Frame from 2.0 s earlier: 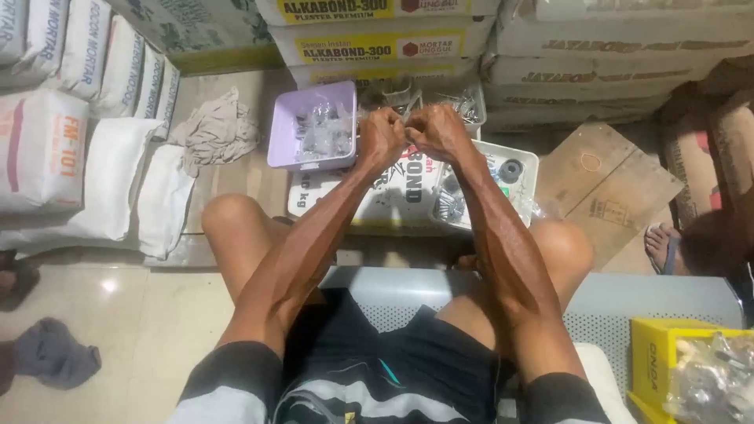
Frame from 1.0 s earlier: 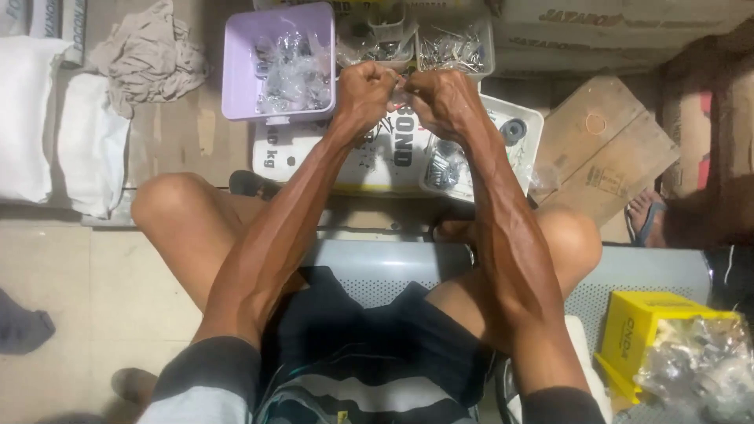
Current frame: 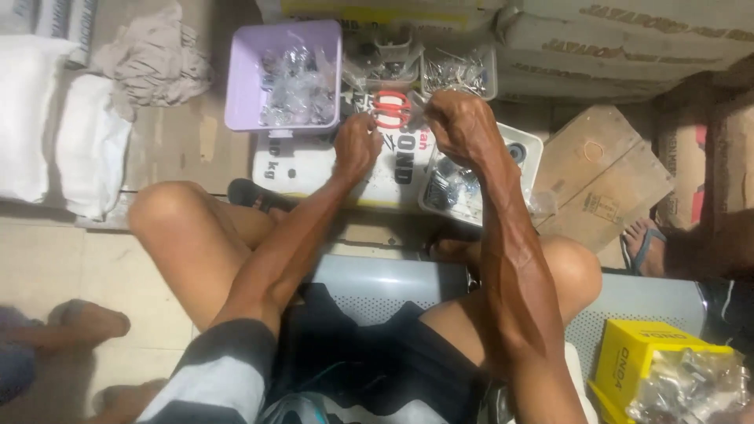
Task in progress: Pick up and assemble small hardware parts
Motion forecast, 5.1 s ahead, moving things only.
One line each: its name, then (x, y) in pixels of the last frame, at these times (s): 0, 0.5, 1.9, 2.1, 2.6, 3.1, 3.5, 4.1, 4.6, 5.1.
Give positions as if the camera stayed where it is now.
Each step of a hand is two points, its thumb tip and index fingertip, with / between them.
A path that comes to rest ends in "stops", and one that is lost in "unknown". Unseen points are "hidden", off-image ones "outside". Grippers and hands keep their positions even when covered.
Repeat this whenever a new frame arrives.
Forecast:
small clear plastic bag: (417, 104) (403, 121) (367, 120) (366, 126) (366, 128) (366, 136) (375, 132) (393, 128) (389, 123) (371, 120)
left hand: (374, 132)/(374, 128) (396, 124)/(394, 117) (373, 112)/(371, 117) (356, 118)/(360, 124) (354, 121)/(359, 123) (350, 127)/(364, 133) (365, 132)/(370, 135) (385, 131)/(394, 135) (385, 121)/(392, 125) (373, 106)/(376, 114)
right hand: (436, 117)/(432, 120) (417, 138)/(417, 145) (390, 118)/(385, 126) (371, 119)/(366, 110) (398, 151)/(402, 150) (409, 149)/(415, 140) (408, 130)/(411, 127) (401, 149)/(397, 146) (394, 126)/(389, 117) (364, 115)/(368, 118)

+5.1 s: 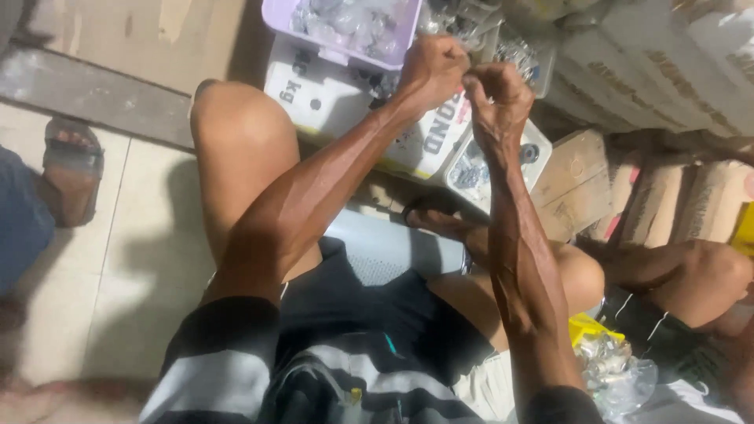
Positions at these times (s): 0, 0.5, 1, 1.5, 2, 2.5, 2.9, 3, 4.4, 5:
small clear plastic bag: (464, 80) (458, 80) (442, 69) (458, 67) (473, 68) (481, 70) (490, 74) (494, 76) (504, 79) (495, 68)
left hand: (462, 62)/(465, 73) (449, 52)/(458, 58) (439, 54)/(441, 63) (453, 52)/(450, 67) (466, 64)/(473, 71) (475, 57)/(478, 66) (486, 62)/(490, 69) (488, 62)/(490, 67) (506, 68)/(507, 72) (487, 55)/(489, 66)
right hand: (472, 76)/(473, 79) (443, 107)/(439, 119) (429, 95)/(428, 110) (491, 73)/(489, 72) (480, 67)/(485, 63) (496, 85)/(491, 84) (497, 82)/(494, 78) (501, 73)/(507, 71) (506, 92)/(503, 88) (505, 82)/(504, 84)

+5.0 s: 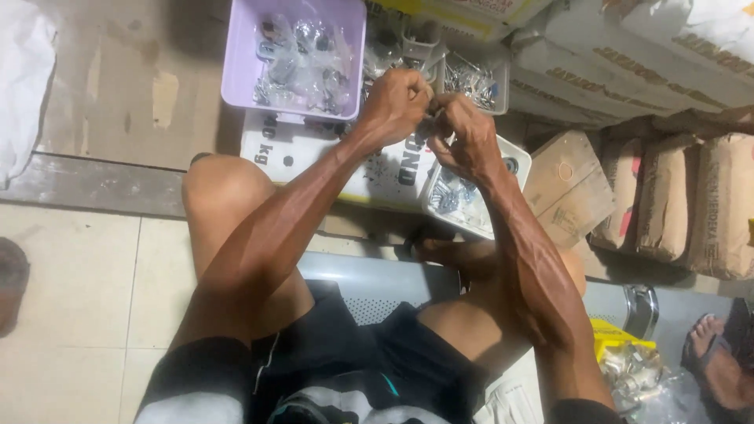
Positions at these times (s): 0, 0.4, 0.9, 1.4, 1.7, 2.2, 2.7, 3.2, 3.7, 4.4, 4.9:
small clear plastic bag: (430, 108) (425, 103) (438, 114) (436, 110) (434, 106) (436, 110) (443, 113) (456, 112) (454, 109) (477, 135) (499, 171)
left hand: (423, 97)/(425, 107) (416, 96)/(422, 103) (436, 104)/(439, 108) (437, 97)/(438, 98) (431, 98)/(438, 99) (427, 98)/(437, 96) (441, 93)/(444, 78) (461, 123)/(450, 118) (452, 107)/(448, 111) (474, 142)/(467, 128) (449, 146)/(444, 142)
right hand: (440, 119)/(439, 121) (427, 120)/(430, 125) (441, 123)/(438, 121) (440, 112)/(443, 112) (438, 108)/(437, 113) (439, 120)/(440, 125) (459, 102)/(461, 117) (462, 114)/(475, 121) (462, 111)/(465, 99) (499, 123)/(490, 128) (516, 166)/(507, 178)

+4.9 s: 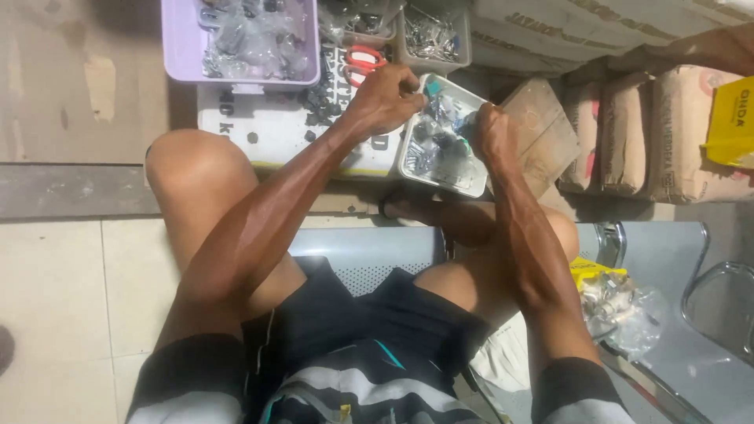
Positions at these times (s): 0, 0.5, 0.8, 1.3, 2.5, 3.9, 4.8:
small clear plastic bag: (471, 126) (457, 140) (457, 162) hidden hidden hidden hidden
clear plastic parts pouch: hidden hidden hidden hidden (461, 163) (369, 75) (385, 106)
left hand: (422, 101)/(416, 98) (405, 106)/(402, 102) (403, 105)/(401, 101) (406, 105)/(400, 102) (405, 99)/(398, 99) (379, 86)/(372, 84) (371, 128)/(369, 96)
right hand: (487, 118)/(479, 131) (469, 142)/(462, 144) (458, 157)/(467, 163) (458, 126)/(454, 135) (440, 162)/(472, 170) (394, 101)/(393, 89) (389, 109)/(390, 109)

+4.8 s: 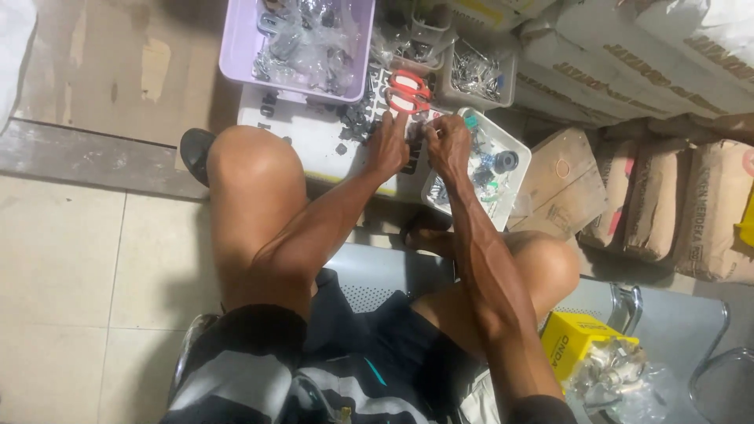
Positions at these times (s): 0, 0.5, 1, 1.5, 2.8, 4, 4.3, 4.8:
clear plastic parts pouch: (419, 126) (420, 128) (419, 120) (427, 120) (440, 115) (443, 91) (448, 72) (442, 103)
left hand: (402, 144)/(406, 114) (396, 144)/(397, 134) (395, 145)/(394, 130) (400, 144)/(397, 127) (394, 138)/(388, 127) (445, 96)/(438, 102) (423, 69)/(416, 80) (445, 89)/(444, 96)
right hand: (422, 129)/(424, 129) (429, 135)/(428, 131) (431, 122)/(433, 120) (444, 121)/(446, 120) (482, 112)/(482, 119) (450, 95)/(453, 105) (468, 93)/(470, 104) (454, 100)/(455, 108)

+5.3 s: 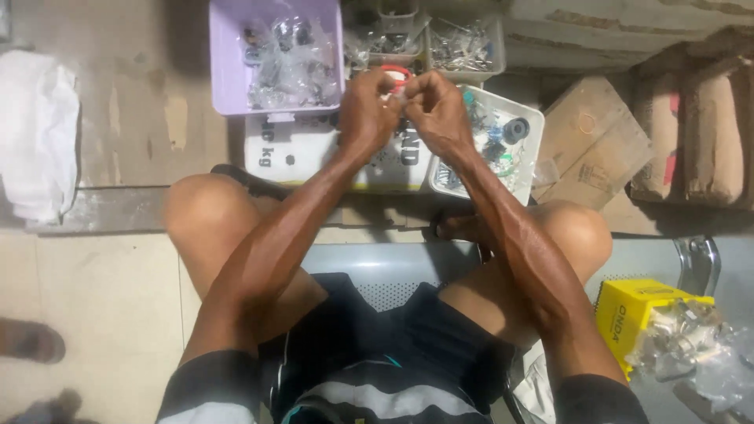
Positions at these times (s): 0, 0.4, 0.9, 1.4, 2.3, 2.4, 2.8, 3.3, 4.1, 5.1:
clear plastic parts pouch: (396, 100) (399, 102) (389, 98) (390, 110) (399, 110) (400, 106) (385, 94) (384, 109) (400, 109) (384, 115)
left hand: (401, 95)/(394, 91) (406, 98)/(401, 97) (376, 94)/(379, 102) (374, 112)/(377, 111) (392, 95)/(394, 103) (391, 95)/(395, 102) (372, 89)/(374, 91) (370, 109)/(376, 113) (398, 95)/(396, 105) (375, 111)/(376, 111)
right hand: (402, 98)/(409, 94) (411, 97)/(409, 97) (399, 132)/(401, 99) (405, 123)/(402, 126) (417, 98)/(413, 100) (417, 99)/(409, 102) (425, 96)/(416, 98) (413, 131)/(408, 124) (405, 102)/(407, 104) (411, 121)/(407, 123)

